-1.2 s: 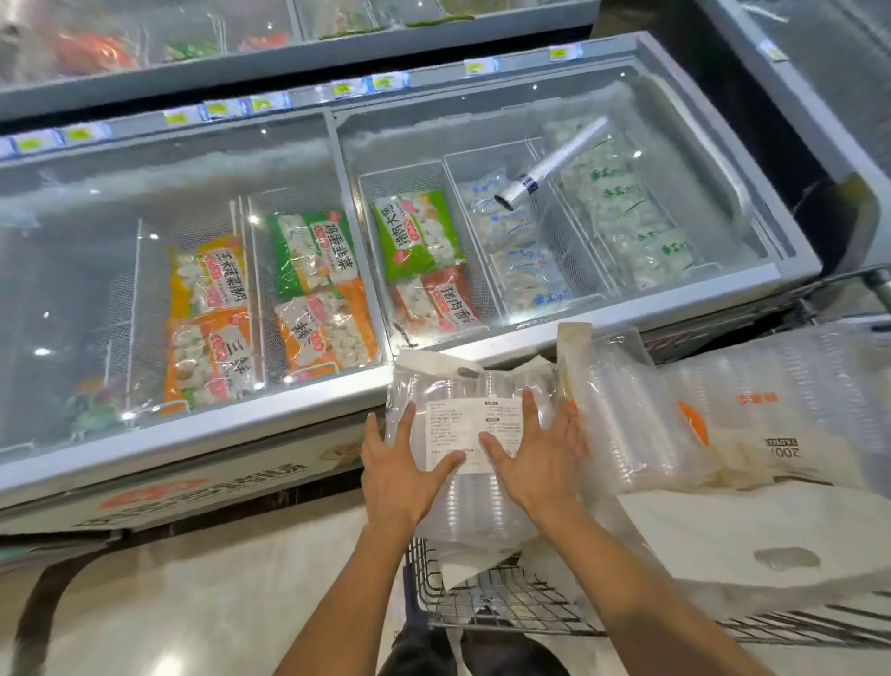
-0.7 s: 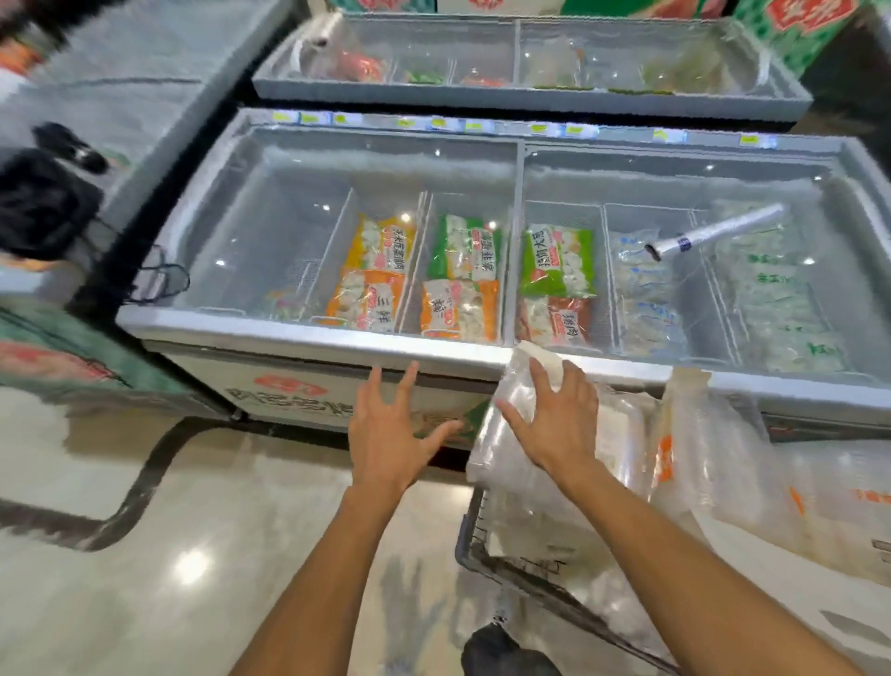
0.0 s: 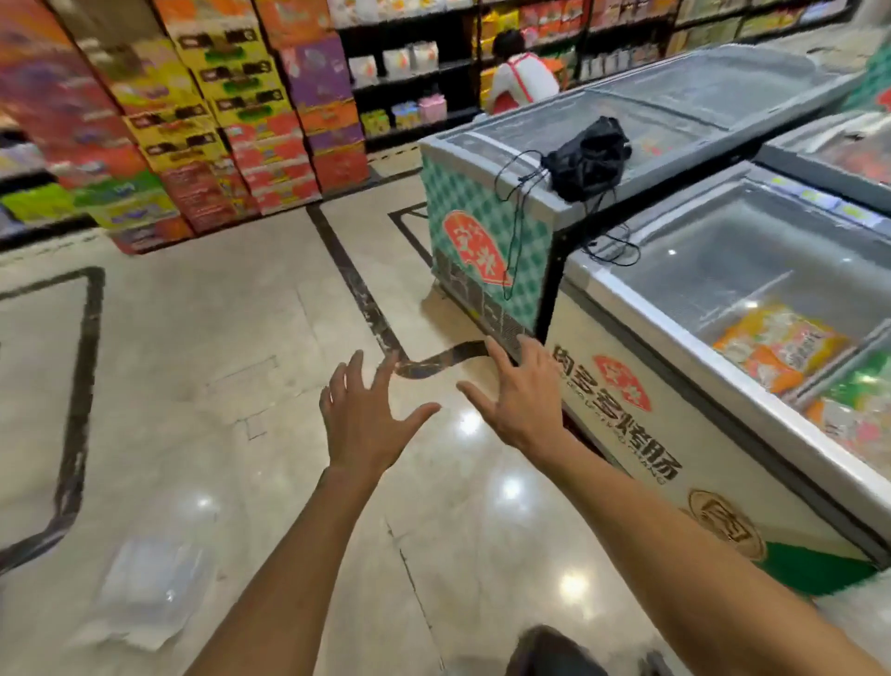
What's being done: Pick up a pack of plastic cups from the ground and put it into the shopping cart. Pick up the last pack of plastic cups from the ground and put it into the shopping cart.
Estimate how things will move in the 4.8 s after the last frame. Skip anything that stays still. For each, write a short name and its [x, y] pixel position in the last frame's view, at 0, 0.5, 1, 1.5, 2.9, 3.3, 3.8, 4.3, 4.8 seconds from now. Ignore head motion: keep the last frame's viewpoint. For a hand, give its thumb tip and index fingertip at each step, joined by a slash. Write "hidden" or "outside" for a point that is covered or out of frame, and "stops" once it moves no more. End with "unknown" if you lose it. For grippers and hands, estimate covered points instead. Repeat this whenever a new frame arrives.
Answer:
clear pack of plastic cups: [150, 588] [150, 588] [150, 588] [150, 588] [128, 581] [72, 536] outside [30, 322] [284, 398]
left hand: [436, 398]/[390, 349] [155, 450]/[85, 456] outside outside [131, 569]/[103, 609] [59, 535]/[22, 568] outside outside [228, 385]/[244, 330]
right hand: [460, 377]/[490, 343] [180, 399]/[201, 365] outside outside [123, 566]/[110, 547] [63, 525]/[62, 496] outside outside/[64, 275] [239, 403]/[329, 382]

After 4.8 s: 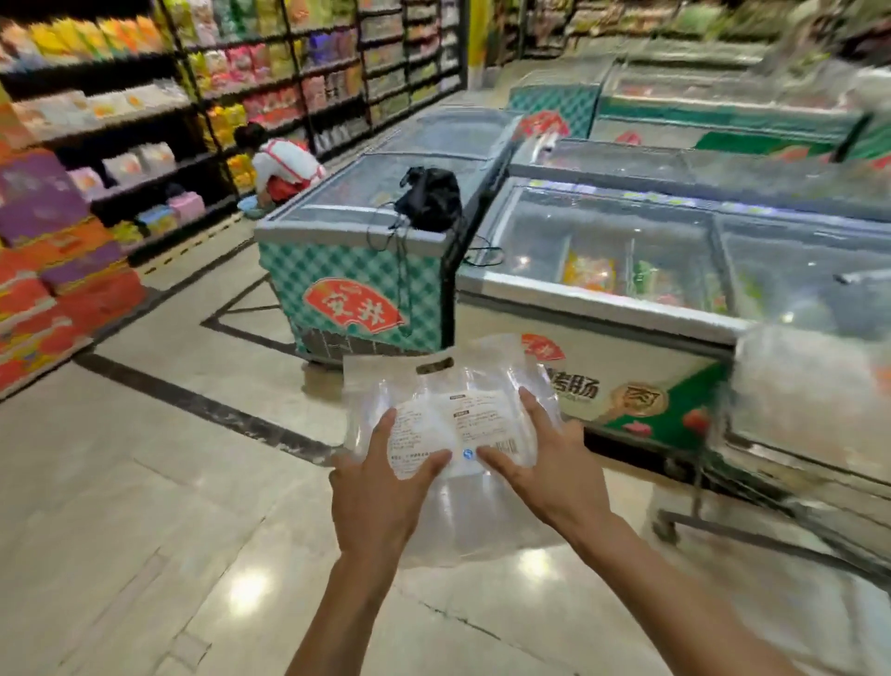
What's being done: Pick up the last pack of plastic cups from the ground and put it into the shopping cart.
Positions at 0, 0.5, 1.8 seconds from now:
clear pack of plastic cups: [454, 446] [732, 390] outside
left hand: [447, 443]/[388, 405] [744, 380]/[685, 340] outside/[854, 257]
right hand: [477, 446]/[524, 385] [780, 391]/[841, 366] outside

